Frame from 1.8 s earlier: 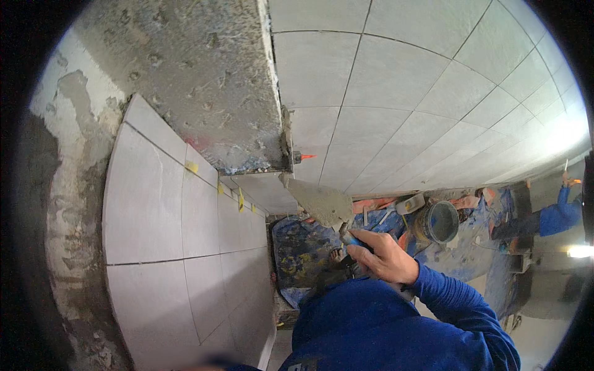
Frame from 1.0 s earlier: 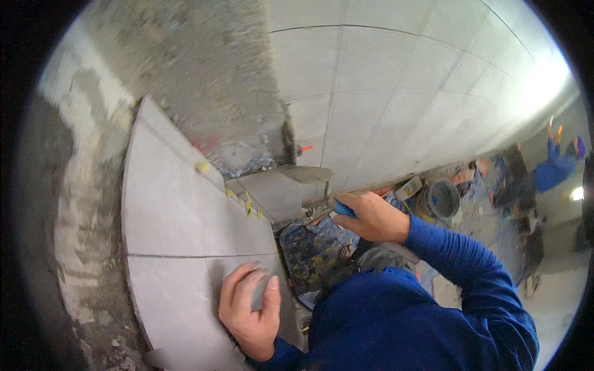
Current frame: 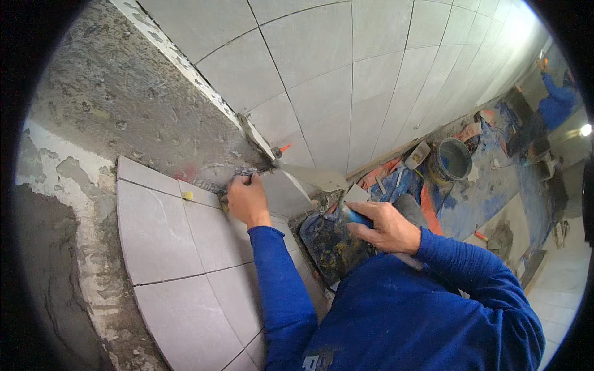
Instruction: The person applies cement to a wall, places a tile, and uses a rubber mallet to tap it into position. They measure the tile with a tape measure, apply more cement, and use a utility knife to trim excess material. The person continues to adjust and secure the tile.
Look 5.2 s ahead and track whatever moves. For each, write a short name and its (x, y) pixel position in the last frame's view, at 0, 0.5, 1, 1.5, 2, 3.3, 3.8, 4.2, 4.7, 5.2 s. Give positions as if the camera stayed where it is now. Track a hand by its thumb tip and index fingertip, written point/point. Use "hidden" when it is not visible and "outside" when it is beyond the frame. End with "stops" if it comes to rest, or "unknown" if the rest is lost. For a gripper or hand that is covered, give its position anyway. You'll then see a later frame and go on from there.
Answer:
trowel with blue and white handle: (342, 204) (315, 210) (295, 230) (287, 222) (278, 223) (321, 191) (302, 181) (323, 180) (293, 189) (301, 184)
left hand: (253, 176)/(247, 182) (261, 198)/(268, 201) (303, 229)/(305, 229) (313, 249)/(314, 252) (312, 251)/(313, 255) (314, 257)/(315, 263) stops
right hand: (351, 230)/(348, 208) (325, 230)/(325, 207) (297, 253)/(302, 243) (284, 242)/(293, 239) (271, 244)/(281, 238) (339, 200)/(334, 180) (320, 188)/(302, 168) (336, 184)/(332, 170) (310, 203)/(311, 196) (326, 192)/(322, 179)

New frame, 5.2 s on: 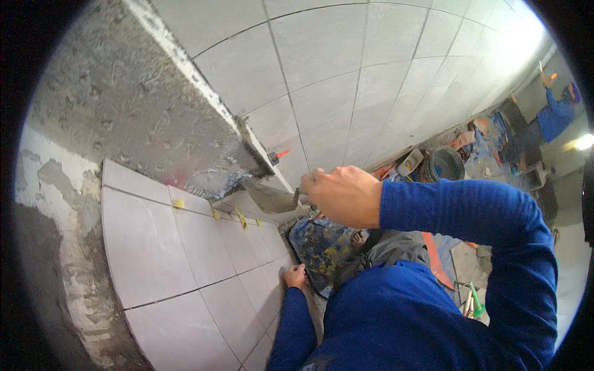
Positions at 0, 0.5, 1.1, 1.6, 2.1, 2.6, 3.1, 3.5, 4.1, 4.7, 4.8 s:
trowel with blue and white handle: (299, 194) (331, 212) (335, 151) (330, 148) (315, 125) (354, 228) (386, 178) (424, 192) (454, 255) (461, 269) (475, 269)
left hand: (303, 263)/(302, 267) (299, 264)/(299, 268) (299, 265)/(300, 270) (298, 265)/(297, 269) (299, 264)/(297, 267) (301, 263)/(300, 265) (298, 254)/(296, 259) (296, 251)/(300, 256) (354, 230)/(348, 237) (419, 210)/(410, 214) (428, 202)/(420, 204)
right hand: (325, 202)/(321, 188) (345, 228)/(349, 209) (354, 174)/(352, 152) (351, 158)/(350, 141) (367, 143)/(361, 127) (364, 240)/(369, 230) (409, 192)/(405, 176) (436, 200)/(436, 191) (448, 257)/(447, 261) (457, 268)/(456, 268) (471, 268)/(469, 268)

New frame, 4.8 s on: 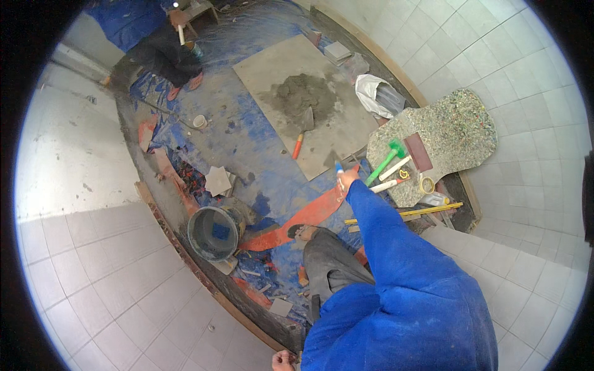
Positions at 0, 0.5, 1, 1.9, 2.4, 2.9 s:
trowel with blue and white handle: (338, 168) (312, 136) hidden hidden hidden hidden
left hand: (284, 351)/(287, 352) (278, 330)/(277, 331) (270, 315)/(272, 314) (342, 347)/(342, 347) outside/(330, 370) outside
right hand: (337, 174)/(336, 178) (352, 225)/(358, 222) (299, 168)/(305, 166) (168, 363)/(157, 358) unknown

